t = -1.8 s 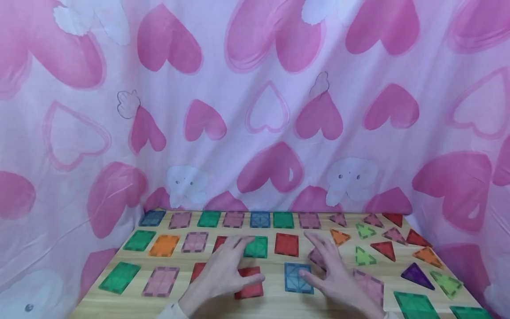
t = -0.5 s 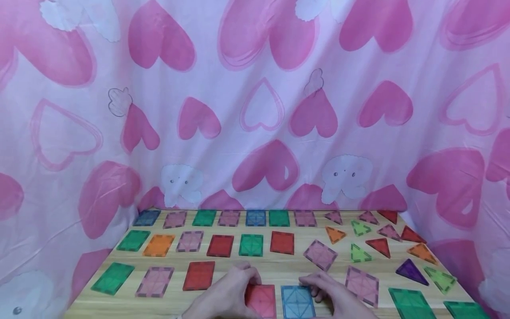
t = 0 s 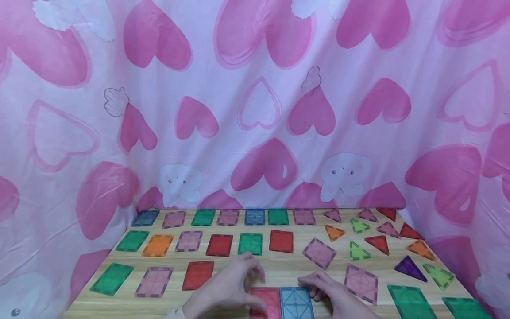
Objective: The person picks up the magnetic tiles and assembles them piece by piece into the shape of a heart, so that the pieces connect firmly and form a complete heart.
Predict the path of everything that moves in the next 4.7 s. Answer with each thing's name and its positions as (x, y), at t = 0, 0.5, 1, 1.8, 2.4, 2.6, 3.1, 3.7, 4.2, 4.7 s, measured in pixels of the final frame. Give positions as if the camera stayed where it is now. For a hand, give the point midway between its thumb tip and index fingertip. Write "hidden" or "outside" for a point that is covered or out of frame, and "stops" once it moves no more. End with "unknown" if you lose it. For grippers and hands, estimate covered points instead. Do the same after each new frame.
green square magnetic tile: (250, 244) (252, 244) (256, 258) (265, 271) (264, 276) (265, 277) (265, 278) (267, 281) (267, 281) (265, 269)
pink square magnetic tile: (320, 253) (320, 253) (320, 253) (320, 253) (319, 253) (319, 253) (317, 256) (302, 271) (297, 282) (293, 269)
left hand: (267, 292) (255, 246) (254, 266) (259, 274) (258, 279) (258, 280) (258, 280) (260, 283) (260, 283) (258, 272)
right hand: (304, 299) (303, 299) (302, 302) (302, 302) (329, 260) (329, 260) (322, 274) (309, 288) (309, 280) (345, 271)

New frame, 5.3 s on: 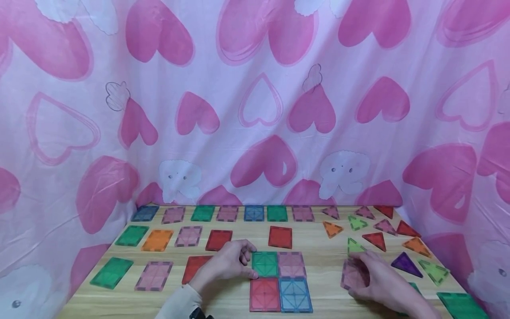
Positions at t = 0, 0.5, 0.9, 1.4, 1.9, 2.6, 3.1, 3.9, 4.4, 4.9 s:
red square magnetic tile: (265, 294) (269, 300) (273, 305) stops
blue square magnetic tile: (295, 294) (300, 301) (306, 306) stops
green square magnetic tile: (265, 264) (269, 269) (273, 273) stops
pink square magnetic tile: (292, 264) (296, 269) (301, 274) stops
pink square magnetic tile: (354, 276) (331, 273) (320, 271) (318, 268) stops
green square magnetic tile: (414, 291) (414, 291) (414, 291) (414, 291) (414, 291) (414, 291) (414, 291) (386, 298) (343, 303) (333, 299)
left hand: (258, 267) (262, 271) (267, 276) stops
right hand: (348, 274) (331, 265) (322, 268) (319, 268) (318, 267) (351, 249) (395, 282) (381, 293) (345, 298) unknown

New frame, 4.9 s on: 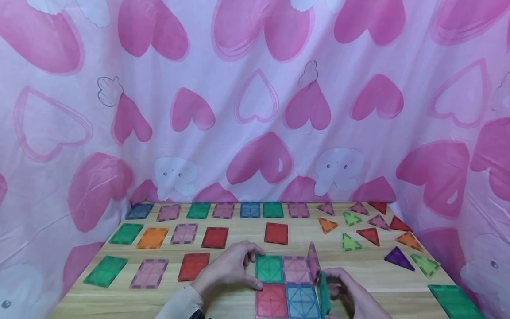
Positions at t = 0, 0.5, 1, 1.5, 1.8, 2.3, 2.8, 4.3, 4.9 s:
green square magnetic tile: (329, 293) (322, 291) (322, 291) (321, 291) (321, 291) (322, 292) (321, 288) stops
red square magnetic tile: (276, 233) (276, 233) (276, 233) (279, 239) (287, 240) (291, 241) (294, 245) stops
green square magnetic tile: (273, 210) (273, 210) (273, 210) (273, 210) (273, 210) (273, 210) (273, 210) (273, 210) (275, 225)
left hand: (265, 272) (265, 272) (272, 241) (279, 242) (285, 243) (286, 247) (286, 255) (274, 228) (275, 233)

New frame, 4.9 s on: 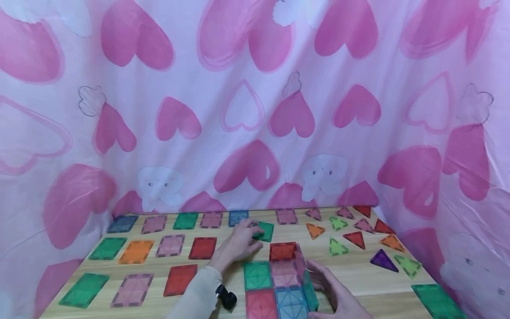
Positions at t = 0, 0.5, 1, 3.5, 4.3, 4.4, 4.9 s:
green square magnetic tile: (264, 231) (264, 239) (260, 242) (256, 253) stops
green square magnetic tile: (438, 301) (438, 301) (438, 301) hidden (359, 313) outside outside
left hand: (264, 240) (263, 242) (260, 250) (255, 264) stops

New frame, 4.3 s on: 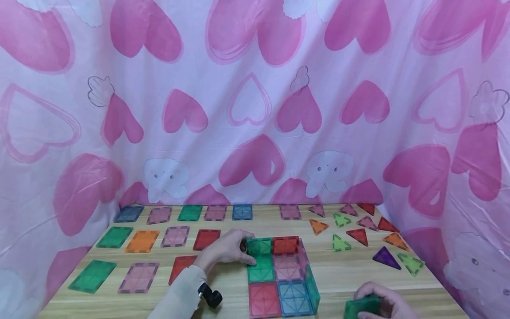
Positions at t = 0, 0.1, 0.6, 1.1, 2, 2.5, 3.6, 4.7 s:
blue square magnetic tile: (295, 299) (295, 299) (295, 299) (295, 299) (294, 292) (300, 289) stops
green square magnetic tile: (312, 288) (312, 288) (312, 288) (312, 288) (313, 282) (320, 280) stops
green square magnetic tile: (363, 307) (351, 314) (318, 311) (307, 308) (302, 307) (308, 305) stops
blue square magnetic tile: (242, 213) (242, 213) (242, 213) (242, 213) (242, 213) (242, 213) (245, 230) (254, 257)
left hand: (258, 257) (258, 257) (258, 258) (258, 258) (250, 263) (255, 261) (249, 238) (256, 255)
right hand: (361, 307) (351, 315) (321, 307) (306, 281) (308, 278) (314, 277) stops

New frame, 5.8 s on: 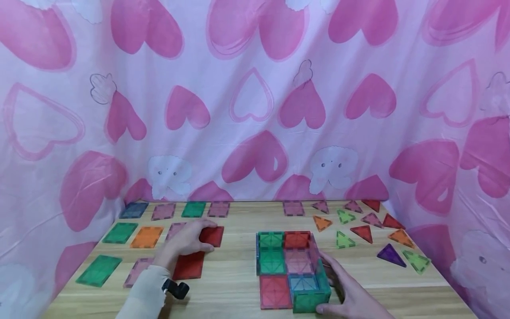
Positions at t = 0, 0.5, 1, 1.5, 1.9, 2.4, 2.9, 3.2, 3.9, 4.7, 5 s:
red square magnetic tile: (275, 292) (275, 292) (275, 292) (263, 284) (250, 280) (252, 282) (254, 282) (254, 282) (254, 282) (256, 271) (258, 269)
blue square magnetic tile: (304, 285) (304, 285) (304, 285) (292, 278) (278, 273) (281, 274) (282, 273) (282, 273) (282, 273) (282, 262) (284, 259)
green square magnetic tile: (273, 261) (273, 261) (273, 261) (261, 256) (249, 253) (251, 255) (251, 255) (251, 255) (251, 255) (253, 245) (256, 243)
pink square magnetic tile: (298, 261) (298, 261) (298, 261) (287, 255) (274, 251) (276, 252) (276, 252) (276, 252) (276, 252) (277, 243) (279, 241)
pink square magnetic tile: (314, 252) (314, 252) (314, 252) (300, 245) (288, 242) (289, 242) (290, 242) (290, 242) (290, 242) (289, 233) (291, 231)
green square magnetic tile: (323, 276) (322, 277) (322, 278) (309, 269) (293, 264) (296, 265) (298, 264) (298, 264) (298, 264) (297, 253) (299, 250)
red square magnetic tile: (296, 240) (296, 240) (296, 240) (284, 235) (273, 232) (273, 232) (273, 232) (273, 232) (273, 232) (274, 224) (276, 222)
green square magnetic tile: (271, 240) (271, 240) (271, 240) (260, 236) (248, 233) (249, 234) (249, 234) (249, 234) (249, 234) (251, 227) (253, 224)
green square magnetic tile: (311, 301) (310, 302) (311, 302) (297, 293) (282, 287) (285, 288) (287, 288) (287, 288) (287, 288) (287, 275) (289, 272)
blue square magnetic tile: (257, 253) (257, 253) (257, 253) (246, 247) (235, 242) (236, 245) (236, 244) (236, 244) (236, 244) (238, 236) (241, 234)
red square magnetic tile: (211, 237) (235, 243) (248, 283) (245, 277) (232, 270) (236, 275) (237, 275) (237, 275) (237, 274) (240, 263) (242, 261)
pink square magnetic tile: (293, 208) (293, 208) (293, 208) (293, 208) (293, 208) (293, 208) (294, 211) (292, 219) (301, 227) (322, 281) (302, 292)
left hand: (215, 239) (238, 245) (247, 278) (245, 274) (237, 262) (236, 265) (240, 270) (241, 270) (241, 269) (244, 258) (246, 256)
right hand: (318, 274) (317, 275) (317, 274) (303, 271) (296, 263) (297, 227) (294, 223) (292, 230) (302, 222) (324, 279) (304, 294)

